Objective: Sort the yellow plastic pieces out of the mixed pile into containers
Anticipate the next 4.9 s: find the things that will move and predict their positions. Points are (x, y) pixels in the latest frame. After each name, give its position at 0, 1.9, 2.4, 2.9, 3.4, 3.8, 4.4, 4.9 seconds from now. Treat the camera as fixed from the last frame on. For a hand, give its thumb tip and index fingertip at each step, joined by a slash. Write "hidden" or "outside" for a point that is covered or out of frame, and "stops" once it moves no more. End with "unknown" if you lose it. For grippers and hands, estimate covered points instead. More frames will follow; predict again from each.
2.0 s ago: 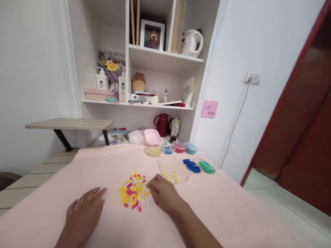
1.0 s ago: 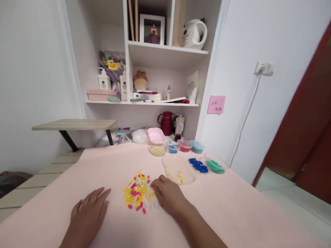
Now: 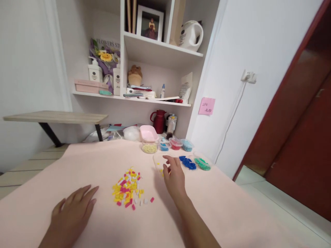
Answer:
small yellow plastic piece: hidden hidden hidden hidden (140, 195) (140, 195) (139, 192) (164, 161)
right hand: (166, 167)/(163, 159) (149, 187)/(143, 184) (149, 189)/(145, 185) (151, 188)/(145, 187) (146, 195)/(140, 192) (145, 196)/(140, 194) (144, 193)/(140, 194) (166, 162)/(165, 163)

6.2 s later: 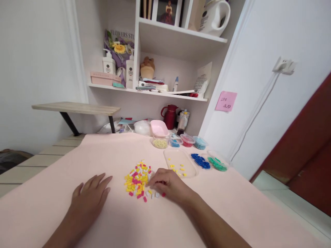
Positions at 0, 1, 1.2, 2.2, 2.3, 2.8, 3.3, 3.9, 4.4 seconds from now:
right hand: (156, 187)/(148, 187) (166, 176)/(162, 175) (164, 180)/(158, 180) (142, 206)/(134, 197) (138, 216)/(131, 208) (167, 166)/(158, 164) (159, 183)/(152, 183) (156, 187)/(146, 184) (156, 186)/(146, 182)

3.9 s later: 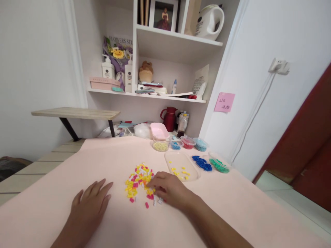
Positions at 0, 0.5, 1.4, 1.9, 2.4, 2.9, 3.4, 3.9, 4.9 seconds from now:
right hand: (157, 192)/(147, 189) (158, 191)/(148, 187) (174, 162)/(170, 163) (166, 162)/(163, 170) (164, 167)/(166, 171) (172, 162)/(169, 170) (167, 167)/(168, 172) (171, 173)/(168, 171) (168, 178)/(164, 176)

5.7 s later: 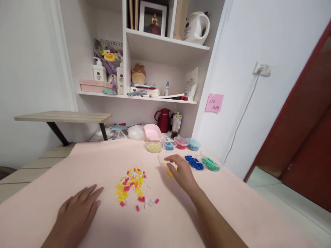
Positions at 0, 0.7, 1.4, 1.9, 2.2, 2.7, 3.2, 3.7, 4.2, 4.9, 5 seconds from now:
small yellow plastic piece: hidden hidden (144, 196) (144, 196) (144, 196) (152, 180) hidden hidden hidden hidden hidden
right hand: (169, 165)/(164, 162) (147, 195)/(137, 198) (159, 177)/(155, 177) (159, 175)/(153, 175) (151, 193)/(141, 193) (154, 181)/(149, 181) (161, 171)/(154, 169) (150, 187)/(142, 188) stops

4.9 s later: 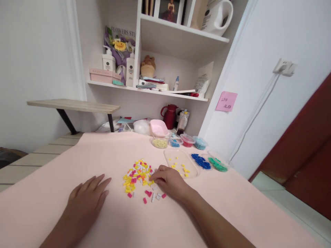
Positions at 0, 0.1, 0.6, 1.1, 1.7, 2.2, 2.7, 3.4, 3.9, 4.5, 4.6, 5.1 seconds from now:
small yellow plastic piece: hidden (153, 181) (176, 159) hidden hidden hidden hidden hidden hidden hidden hidden hidden
small yellow plastic piece: hidden hidden hidden hidden (149, 184) (156, 176) hidden hidden hidden hidden hidden hidden
small yellow plastic piece: hidden hidden hidden hidden hidden hidden hidden hidden (156, 182) (158, 177) (164, 166) hidden
right hand: (158, 181)/(149, 181) (158, 181)/(151, 182) (178, 160)/(174, 159) (166, 169)/(160, 170) (155, 183)/(148, 182) (162, 177)/(156, 177) (187, 157)/(182, 151) (153, 187)/(143, 187) (160, 176)/(155, 178) (163, 178)/(159, 178) (167, 169)/(163, 168) (172, 165)/(165, 162)

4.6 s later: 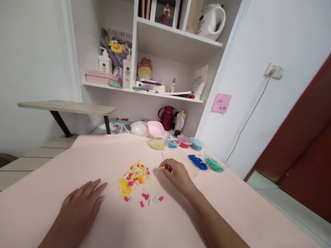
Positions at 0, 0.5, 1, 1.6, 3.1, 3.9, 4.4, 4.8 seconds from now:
right hand: (164, 171)/(161, 170) (169, 166)/(163, 164) (156, 183)/(148, 174) (156, 184)/(148, 181) (153, 185)/(143, 184) (156, 184)/(150, 184) (178, 160)/(175, 151) (148, 188)/(142, 180)

